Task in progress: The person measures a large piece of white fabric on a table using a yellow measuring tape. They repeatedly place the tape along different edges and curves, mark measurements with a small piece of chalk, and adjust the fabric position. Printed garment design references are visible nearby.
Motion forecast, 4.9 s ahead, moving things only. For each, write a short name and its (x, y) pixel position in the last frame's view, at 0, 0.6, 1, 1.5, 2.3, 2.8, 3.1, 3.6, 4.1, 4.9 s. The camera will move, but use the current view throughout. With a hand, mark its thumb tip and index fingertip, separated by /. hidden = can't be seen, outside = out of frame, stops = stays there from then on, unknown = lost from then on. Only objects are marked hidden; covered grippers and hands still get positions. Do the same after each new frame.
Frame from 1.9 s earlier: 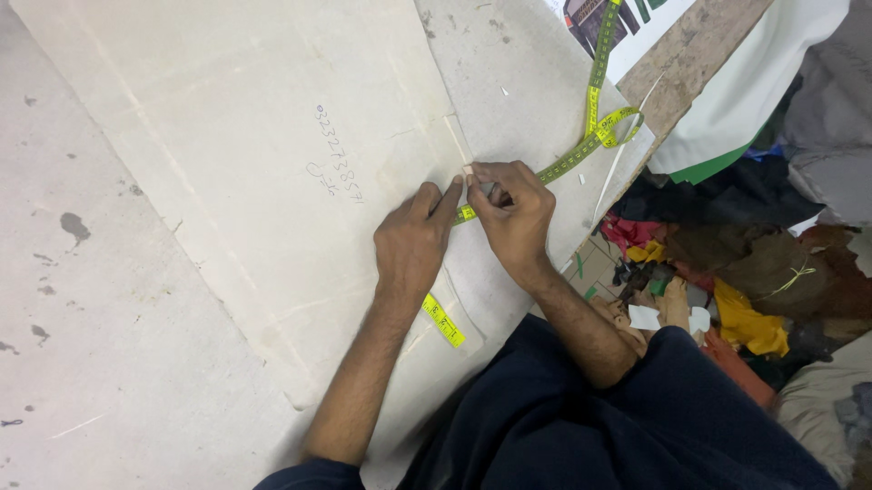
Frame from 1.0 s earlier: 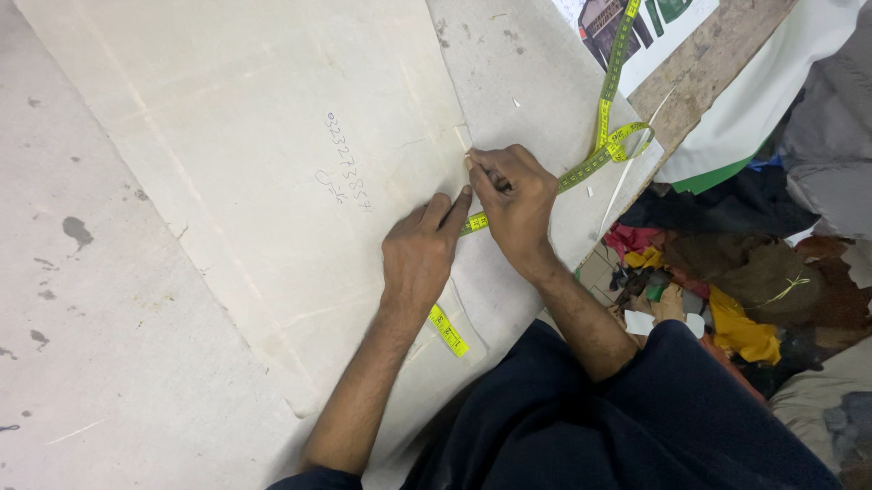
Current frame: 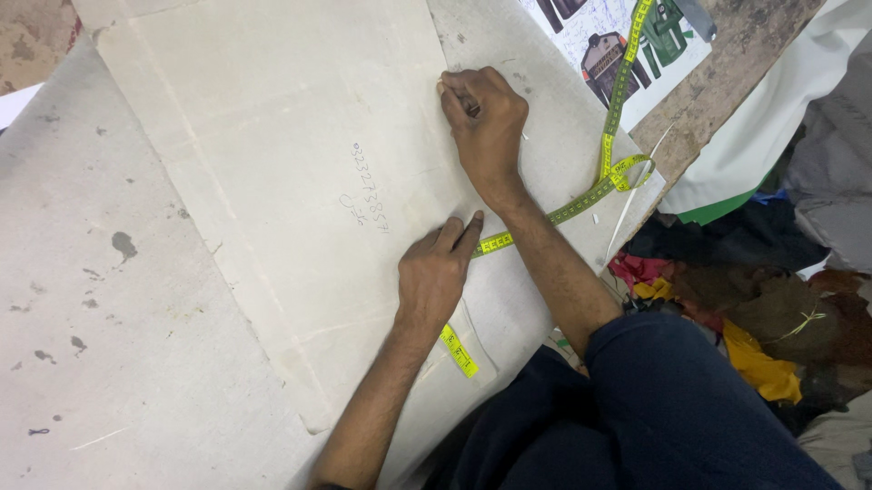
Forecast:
small piece of chalk: (441, 87) (418, 1) outside outside outside outside outside outside outside (578, 80)
left hand: (463, 245)/(476, 214) (464, 245)/(479, 215) (463, 246)/(478, 215) (462, 245)/(474, 217) (460, 246)/(472, 218) (460, 245)/(472, 216) (462, 246)/(472, 217) (464, 245)/(475, 217) (468, 244)/(480, 219) (487, 233)/(493, 217)
right hand: (446, 90)/(447, 76) (422, 3)/outside outside outside outside unknown

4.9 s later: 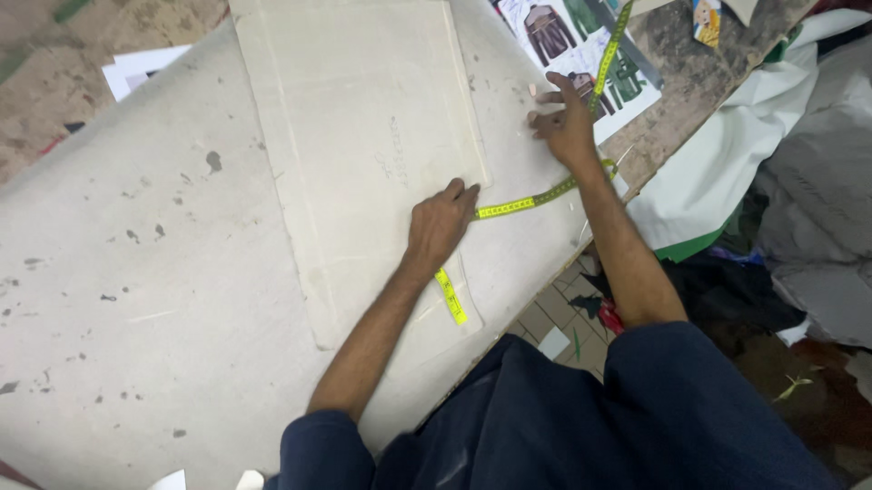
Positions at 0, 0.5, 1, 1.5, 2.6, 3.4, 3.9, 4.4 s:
yellow measuring tape: (578, 177) (571, 186) outside outside stops
cardboard body pattern with handwriting: (365, 129) (365, 129) (365, 129) (343, 140) outside outside stops
steel ruler: (634, 52) (634, 52) (634, 52) (634, 52) (634, 52) (634, 52) (560, 8) (540, 19)
left hand: (470, 207)/(474, 193) (478, 235)/(478, 223) (379, 275)/(328, 279) (376, 350)/(354, 392) (602, 176)/(586, 163) (573, 197)/(566, 177) (475, 261)/(442, 275) (474, 265)/(443, 277)
right hand: (521, 126)/(532, 87) (479, 317)/(470, 269) outside (533, 121)/(516, 86) outside (610, 65)/(596, 52) (626, 67)/(619, 46) (622, 71)/(615, 52)

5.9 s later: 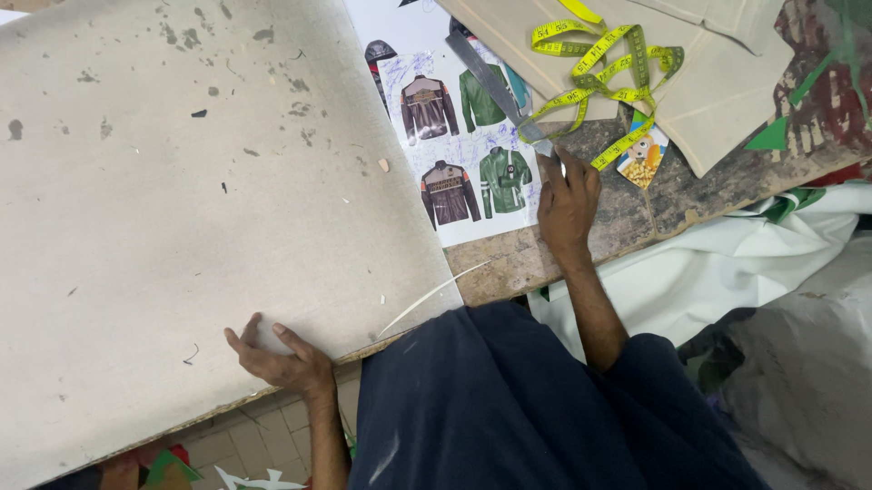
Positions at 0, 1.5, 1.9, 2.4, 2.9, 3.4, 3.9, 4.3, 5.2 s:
long cardboard sleeve pattern with printed back: hidden hidden hidden outside outside outside outside outside (64, 300)
plain cardboard body pattern: (640, 68) (640, 68) (640, 68) (640, 68) (640, 68) (640, 68) (613, 13) (631, 77) (631, 77)
steel ruler: (499, 95) (504, 89) (511, 95) (516, 117) stops
left hand: (275, 326)/(226, 332) (278, 314)/(231, 319) (290, 302)/(242, 301) (403, 145)/(397, 113) outside outside outside outside/(10, 268) outside
right hand: (549, 182)/(542, 158) (544, 175)/(536, 162) (547, 158)/(538, 144) outside (555, 22)/outside (513, 48)/(521, 2) (621, 34)/outside (414, 118)/(444, 15) (221, 235)/(192, 239)

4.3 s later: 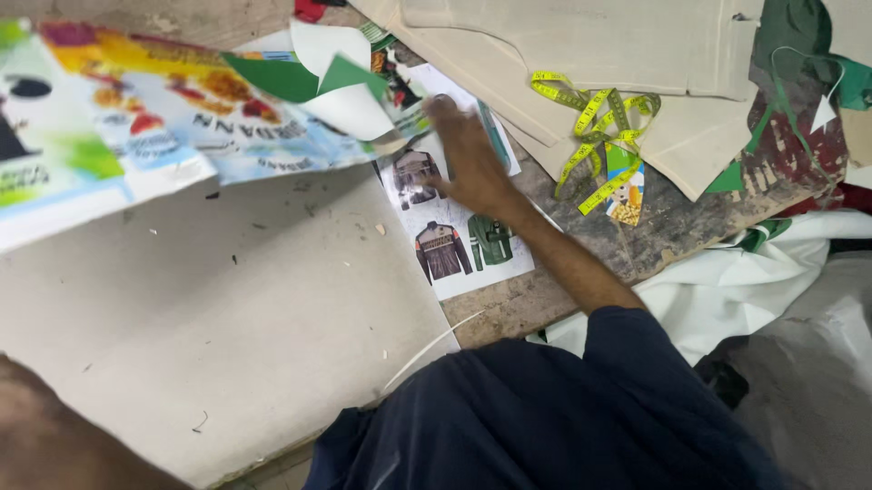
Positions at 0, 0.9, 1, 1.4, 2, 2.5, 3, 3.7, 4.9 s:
yellow measuring tape: (599, 125) (599, 125) (599, 125) (599, 125) (599, 125) (599, 125) (599, 125) (597, 135) (580, 225)
long cardboard sleeve pattern with printed back: (191, 116) (105, 384) (94, 389) (209, 434) (137, 405) (183, 358) stops
white fabric strip: (347, 109) (347, 109) (347, 109) (347, 109) (173, 233) (416, 42) hidden hidden hidden
green and white fabric scrap: (327, 61) (327, 61) (327, 61) (327, 61) (327, 61) (337, 87) hidden hidden hidden
left hand: (19, 361)/(42, 365) outside outside outside (321, 423)/(307, 382) (319, 392)/(322, 365) (317, 386)/(321, 360) (353, 364)/(359, 344) (384, 393)/(393, 373)
right hand: (415, 183)/(431, 102) (253, 304)/(227, 310) (253, 319)/(226, 322) (317, 397)/(316, 357) (206, 265)/(188, 255) (363, 104)/(359, 70) (347, 252)/(328, 244) (628, 155)/(616, 133) (412, 374)/(403, 363)

